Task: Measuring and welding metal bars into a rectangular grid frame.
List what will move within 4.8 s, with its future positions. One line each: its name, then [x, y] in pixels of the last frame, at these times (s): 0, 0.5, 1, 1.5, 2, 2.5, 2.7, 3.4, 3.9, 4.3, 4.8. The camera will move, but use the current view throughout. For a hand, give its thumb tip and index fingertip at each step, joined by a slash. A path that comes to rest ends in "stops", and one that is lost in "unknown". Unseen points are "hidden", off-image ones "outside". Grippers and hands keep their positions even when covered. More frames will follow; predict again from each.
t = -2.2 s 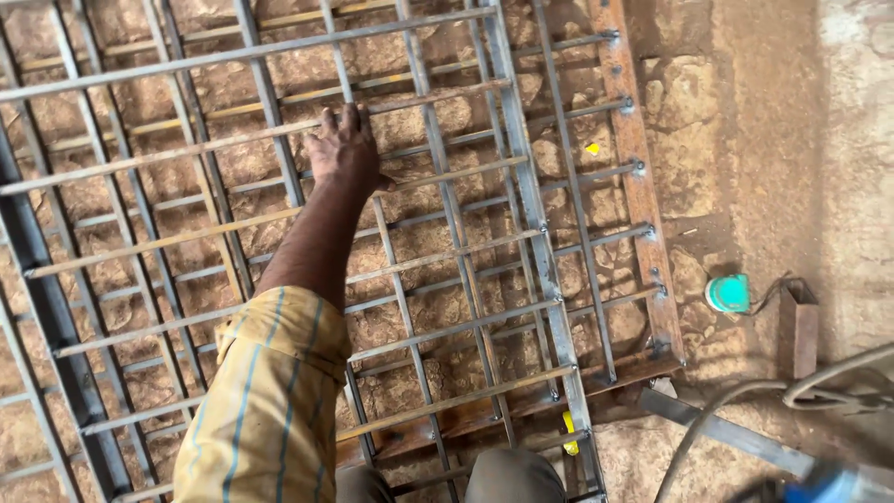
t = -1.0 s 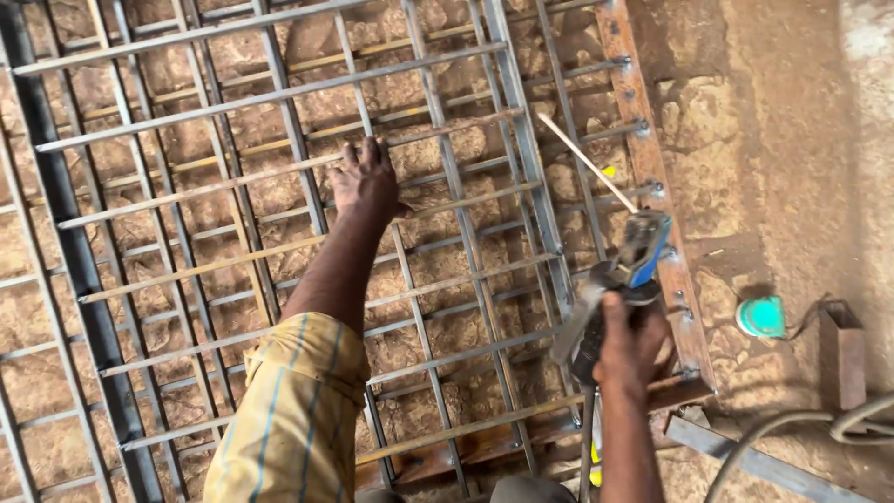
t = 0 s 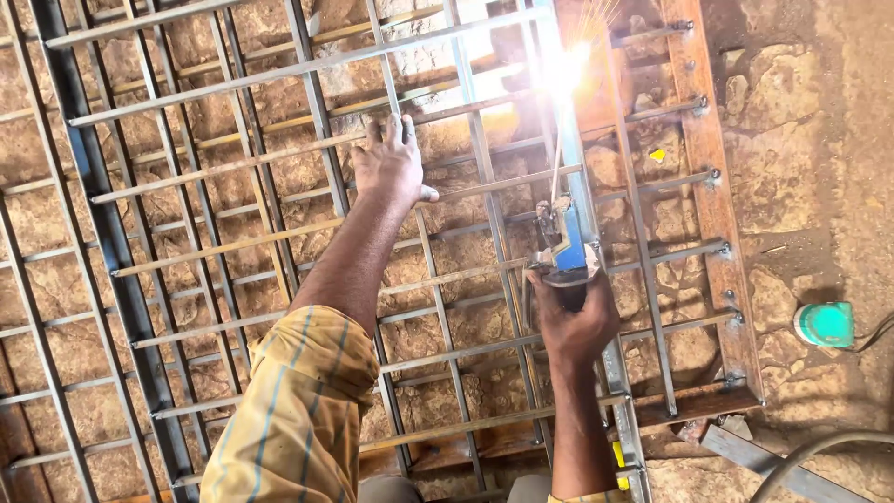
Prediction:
blue and black electrode holder with welding rod: [566, 258] [569, 257] [559, 259] [554, 260] [626, 352] [633, 346] [631, 345] [634, 345] [662, 358] [734, 414] [743, 490]
left hand: [438, 202]/[403, 111] [439, 200]/[403, 113] [440, 205]/[408, 118] [437, 204]/[411, 123] [441, 203]/[409, 113] [440, 203]/[406, 115] [442, 201]/[407, 112] [443, 205]/[408, 115] [442, 203]/[411, 115] [441, 201]/[411, 119] outside/[638, 475]
right hand: [536, 273]/[577, 254] [539, 274]/[577, 259] [525, 276]/[578, 256] [522, 275]/[578, 251] [597, 368]/[643, 333] [602, 363]/[656, 327] [597, 362]/[648, 331] [604, 365]/[657, 327] [626, 370]/[679, 339] [689, 422]/[754, 396] outside/[740, 476]

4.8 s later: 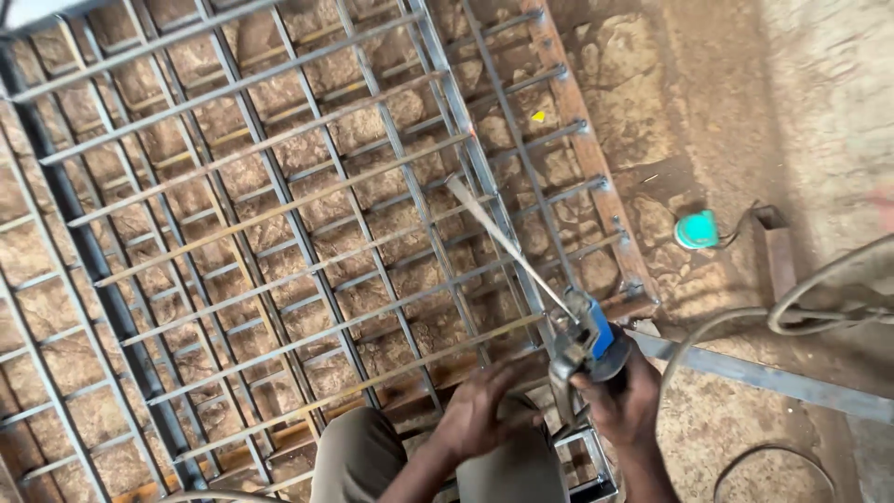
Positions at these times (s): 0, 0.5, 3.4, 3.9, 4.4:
blue and black electrode holder with welding rod: [596, 347] [607, 480] hidden hidden hidden
green and white tape measure: [696, 231] [696, 231] outside [702, 435] [690, 198]
left hand: [541, 420]/[532, 361] outside unknown
right hand: [576, 376]/[598, 340] outside/[601, 453] unknown

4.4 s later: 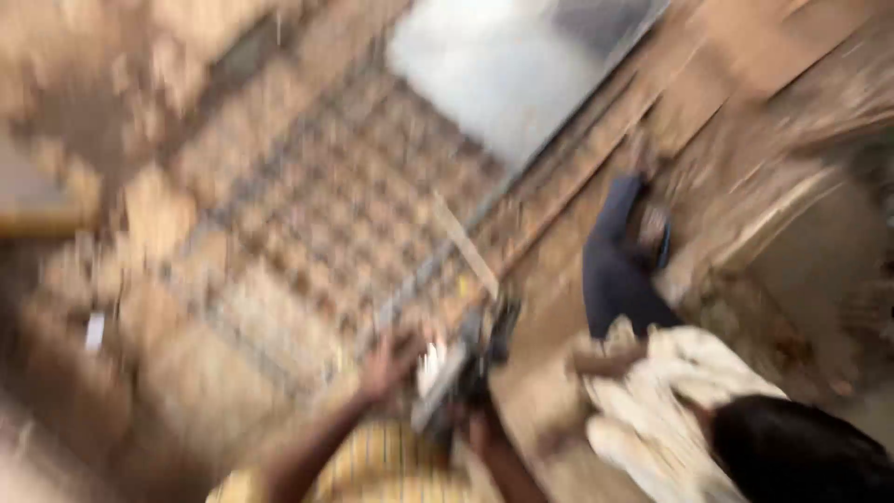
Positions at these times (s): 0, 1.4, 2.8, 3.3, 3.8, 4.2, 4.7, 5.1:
blue and black electrode holder with welding rod: [468, 370] [650, 234] [696, 145] [559, 155] [550, 146] [547, 137] [547, 147] [547, 147]
green and white tape measure: [430, 363] [527, 450] [597, 339] [500, 274] [503, 257] [505, 245] [517, 172] [512, 181]
left hand: [424, 355]/[416, 350] [515, 437]/[524, 455] [585, 278]/[576, 296] [497, 229]/[492, 241] [519, 200]/[508, 211] [516, 208]/[503, 223] [511, 170]/[503, 170] [479, 214]/[470, 214]
right hand: [453, 389]/[453, 360] [664, 262]/[650, 252] [718, 167]/[706, 144] [571, 167]/[569, 149] [558, 163]/[562, 141] [555, 158]/[557, 133] [514, 168]/[506, 166] [517, 191]/[506, 184]

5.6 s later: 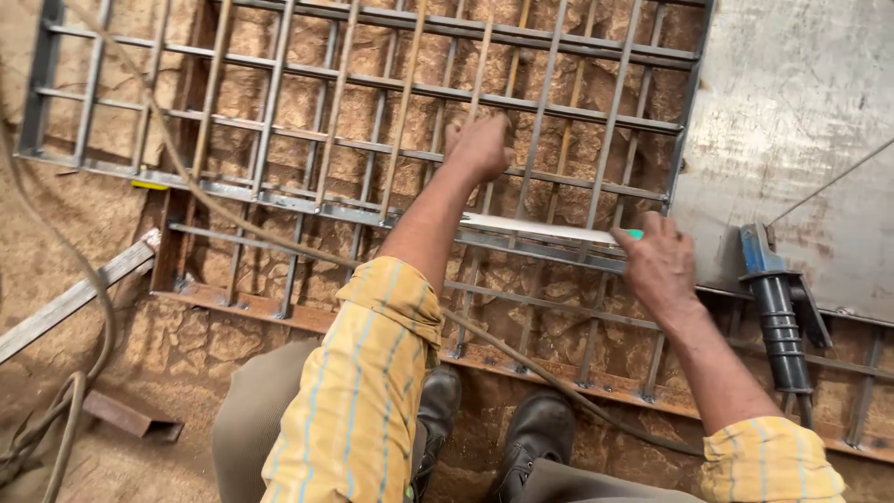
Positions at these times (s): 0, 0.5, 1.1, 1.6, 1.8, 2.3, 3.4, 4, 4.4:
green and white tape measure: [636, 240] [615, 221] [610, 216] [611, 219] [614, 217] [691, 230] [675, 227] stops
thin grey steel bar: [541, 105] [541, 108] [538, 112] [535, 103] [531, 102] [525, 110] [519, 104] stops
left hand: [496, 157]/[508, 124] [518, 173]/[517, 169] [524, 172]/[516, 168] [515, 175]/[551, 142] [544, 172]/[550, 163] [553, 172]/[544, 167] [569, 181]/[544, 173] [563, 185]/[546, 174] [555, 166]/[555, 151]
right hand: [642, 241]/[618, 232] [632, 245]/[605, 230] [625, 248]/[600, 231] [620, 243]/[595, 235] [621, 241]/[597, 232] [685, 262]/[666, 246] [671, 264]/[649, 248] [665, 258]/[640, 245] [666, 260]/[642, 245]

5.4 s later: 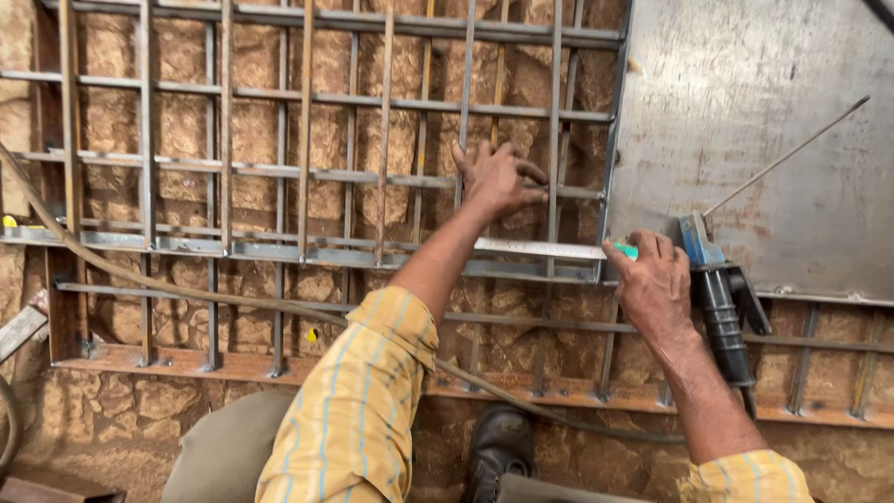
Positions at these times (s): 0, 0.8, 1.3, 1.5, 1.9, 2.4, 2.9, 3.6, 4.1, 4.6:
blue and black electrode holder with welding rod: [714, 293] [714, 293] [714, 293] [714, 293] [725, 278] [748, 374] [642, 371] [656, 365] [654, 364] [662, 371]
green and white tape measure: [627, 254] [634, 353] [555, 426] [569, 392] stops
thin grey steel bar: [465, 101] [470, 61] [476, 37] [476, 39] [480, 58] [478, 76] [477, 97] [484, 105] stops
left hand: [553, 200]/[539, 185] [561, 201]/[541, 182] [478, 162]/[469, 95] [470, 163]/[483, 107] [465, 174]/[479, 110] [480, 163]/[482, 117] [482, 168]/[465, 169] [483, 164]/[467, 158] stops
right hand: [634, 266]/[608, 245] [623, 337]/[603, 321] [548, 389]/[544, 347] [641, 320]/[663, 300] [712, 310]/[760, 283] [765, 382]/[751, 348] [630, 380]/[633, 363] [644, 370]/[640, 341] [643, 369]/[638, 342] [653, 370]/[653, 339]

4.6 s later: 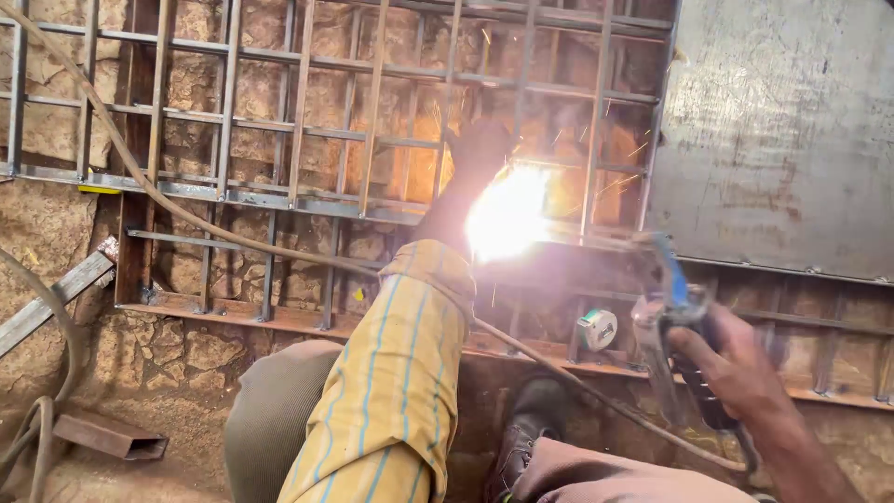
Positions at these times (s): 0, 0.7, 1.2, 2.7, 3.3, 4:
blue and black electrode holder with welding rod: [684, 335] hidden hidden [718, 439] stops
green and white tape measure: [598, 330] [598, 330] hidden [613, 363] [606, 366] [645, 326]
thin grey steel bar: [522, 84] [519, 1] stops
left hand: [514, 145]/[503, 140] [519, 146]/[511, 140] [587, 334]/[623, 322] [554, 205]/[555, 160] stops

